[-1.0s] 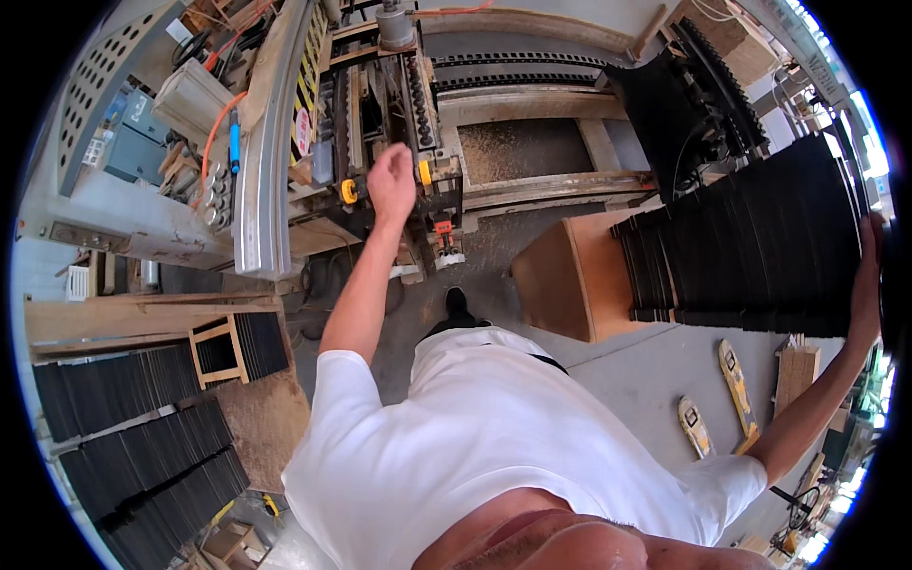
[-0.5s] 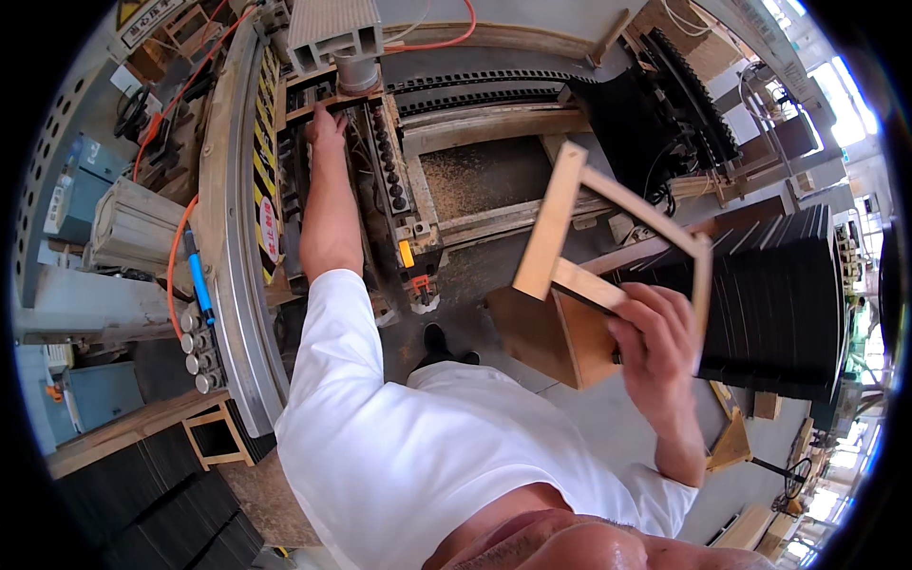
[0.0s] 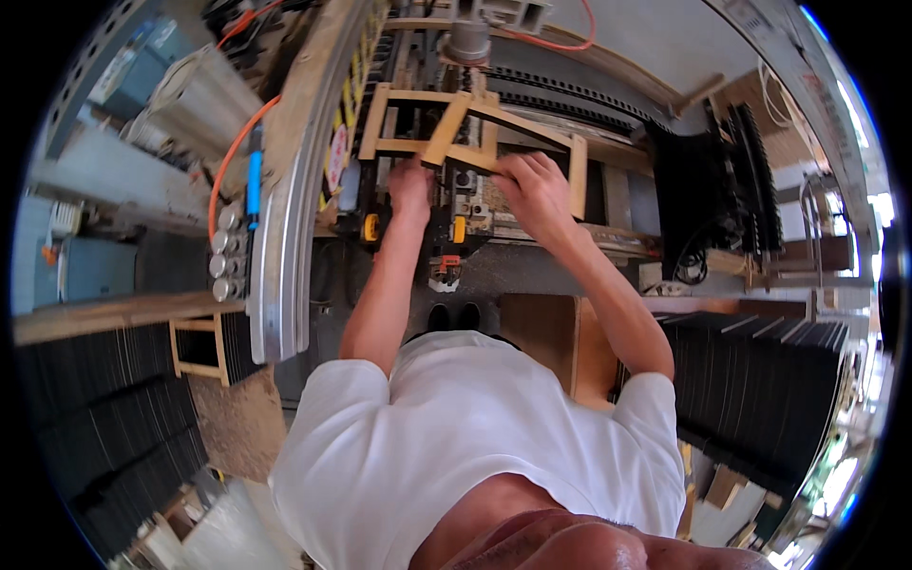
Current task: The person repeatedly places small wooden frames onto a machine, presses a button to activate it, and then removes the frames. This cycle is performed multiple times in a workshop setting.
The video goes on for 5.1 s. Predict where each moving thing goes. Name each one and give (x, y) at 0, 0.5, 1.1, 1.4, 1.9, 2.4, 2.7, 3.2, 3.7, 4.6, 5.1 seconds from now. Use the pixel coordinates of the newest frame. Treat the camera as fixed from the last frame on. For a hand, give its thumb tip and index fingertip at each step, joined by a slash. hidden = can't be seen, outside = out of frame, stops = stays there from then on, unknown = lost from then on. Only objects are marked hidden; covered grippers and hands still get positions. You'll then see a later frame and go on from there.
small wooden frame: (430, 124) (410, 159) (388, 332) (342, 351) (332, 367) (353, 349) (355, 346) (357, 354) (344, 361) (193, 359) (187, 366)
small wooden frame: (509, 154) (431, 132) (417, 91) (424, 77) (420, 47) (419, 46) (420, 44) (417, 39) (419, 35) hidden hidden
left hand: (421, 154)/(420, 155) (404, 182)/(405, 172) (371, 353)/(365, 335) (334, 364)/(330, 349) (328, 378)/(323, 368) (342, 365)/(339, 358) (347, 365)/(344, 357) (354, 370)/(351, 363) (342, 376)/(339, 368) (192, 375)/(194, 373) (233, 344)/(214, 339)
right hand: (498, 179)/(501, 172) (432, 163)/(430, 149) (414, 110)/(406, 102) (409, 94)/(404, 85) (411, 59)/(402, 54) (410, 61)/(401, 55) (407, 59)/(398, 56) (405, 54)/(396, 50) (411, 54)/(402, 48) (421, 266)/(418, 250) (455, 346)/(457, 338)

